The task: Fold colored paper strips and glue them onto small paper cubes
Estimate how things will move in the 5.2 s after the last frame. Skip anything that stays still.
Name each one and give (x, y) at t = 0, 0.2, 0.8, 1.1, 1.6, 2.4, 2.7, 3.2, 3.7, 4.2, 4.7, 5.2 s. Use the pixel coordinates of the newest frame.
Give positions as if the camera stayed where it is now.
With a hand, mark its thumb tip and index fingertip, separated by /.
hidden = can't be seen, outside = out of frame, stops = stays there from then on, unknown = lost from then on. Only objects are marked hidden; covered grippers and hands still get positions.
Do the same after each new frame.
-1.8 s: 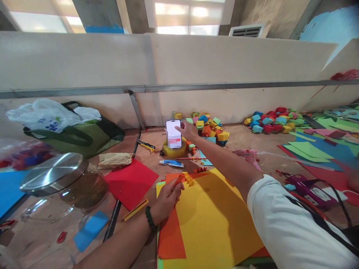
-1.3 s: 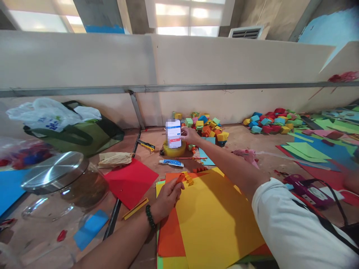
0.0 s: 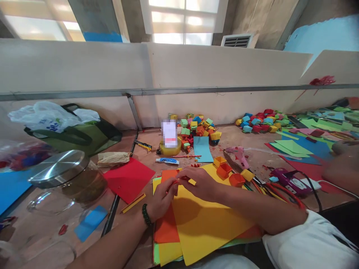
folded orange paper strip: (175, 180) (176, 180) (176, 179) (180, 180) (180, 177) (178, 184) (179, 180) (179, 179) (177, 178) (171, 173) stops
left hand: (179, 183)/(180, 190) (179, 181)/(178, 183) (176, 177)/(174, 181) (176, 175)/(174, 180) (181, 180)/(177, 183) (182, 181)/(182, 188) (184, 180)/(183, 188) (185, 178)/(182, 186) (181, 182)/(181, 185) (175, 176)/(174, 178) stops
right hand: (180, 180)/(176, 182) (182, 179)/(179, 179) (180, 181)/(181, 183) (181, 182)/(180, 180) (182, 176)/(178, 171) (179, 177)/(178, 177) (180, 174)/(180, 174) (179, 172)/(179, 173) (179, 172)/(179, 174) (179, 174)/(182, 175) (181, 173)/(181, 175) (178, 176)/(182, 179)

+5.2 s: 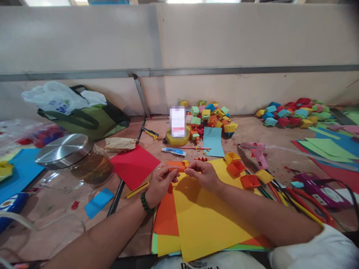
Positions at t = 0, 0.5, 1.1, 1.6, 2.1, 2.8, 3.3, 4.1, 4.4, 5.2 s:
folded orange paper strip: (177, 167) (181, 173) (182, 173) (178, 181) (180, 185) (182, 186) (182, 185) (181, 184) (184, 177) (179, 175)
left hand: (180, 170)/(179, 172) (182, 174)/(182, 173) (185, 173)/(181, 175) (183, 172)/(180, 174) (184, 175)/(180, 177) (186, 175)/(180, 178) (185, 173)/(181, 178) (190, 179)/(183, 180) (190, 179)/(186, 182) (180, 170)/(176, 175)
right hand: (183, 169)/(187, 173) (186, 168)/(185, 168) (185, 172)/(179, 165) (186, 172)/(181, 170) (185, 172)/(183, 174) (184, 172)/(183, 175) (183, 172)/(183, 175) (179, 174)/(185, 176) (184, 168)/(190, 172) (180, 174)/(186, 177)

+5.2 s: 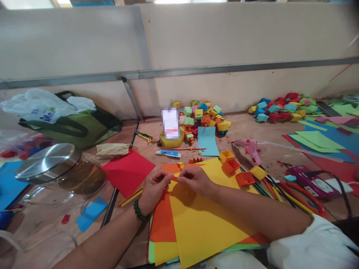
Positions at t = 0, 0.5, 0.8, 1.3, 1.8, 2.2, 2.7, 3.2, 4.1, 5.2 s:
folded orange paper strip: (174, 179) (174, 177) (174, 176) (175, 177) (175, 179) (175, 179) (176, 179) (176, 180) (176, 181) (179, 195)
left hand: (174, 173)/(171, 179) (173, 173)/(173, 178) (175, 173)/(174, 173) (176, 175)/(174, 176) (176, 175)/(174, 180) (177, 176)/(175, 180) (178, 176)/(176, 184) (175, 175)/(177, 183) (177, 178)/(177, 184) (183, 185)/(178, 190)
right hand: (175, 178)/(182, 180) (175, 178)/(178, 180) (176, 177)/(179, 181) (176, 179)/(178, 182) (175, 180)/(178, 184) (174, 181)/(178, 185) (175, 182)/(178, 186) (174, 182)/(177, 187) (174, 185)/(179, 190) (176, 132)/(178, 120)

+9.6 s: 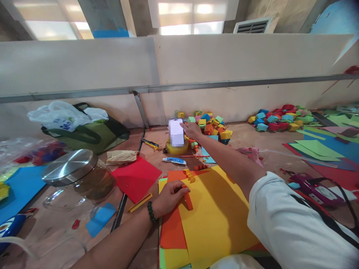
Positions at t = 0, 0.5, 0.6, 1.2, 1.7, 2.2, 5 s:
right hand: (180, 123)/(184, 133) (181, 124)/(184, 132) (181, 124)/(183, 131) (180, 125)/(183, 132) (182, 123)/(183, 131) (181, 124)/(183, 131) (184, 117)/(183, 122)

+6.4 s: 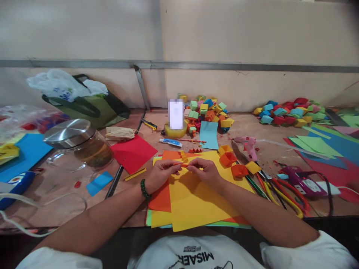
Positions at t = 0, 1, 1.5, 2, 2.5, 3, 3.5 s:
folded orange paper strip: (182, 166) (181, 167) (190, 190) (182, 170) (177, 160) stops
slim green craft tool: (253, 184) (253, 184) (249, 179) (276, 186) (239, 179) (198, 171) (198, 169)
left hand: (183, 166)/(183, 166) (182, 169)/(180, 171) (191, 188)/(189, 195) (184, 168)/(181, 175) (182, 163)/(181, 167) (180, 166)/(178, 171) (182, 166)/(183, 166)
right hand: (186, 166)/(187, 169) (266, 187)/(264, 190) (257, 185)/(255, 184) (280, 190)/(274, 186) unknown

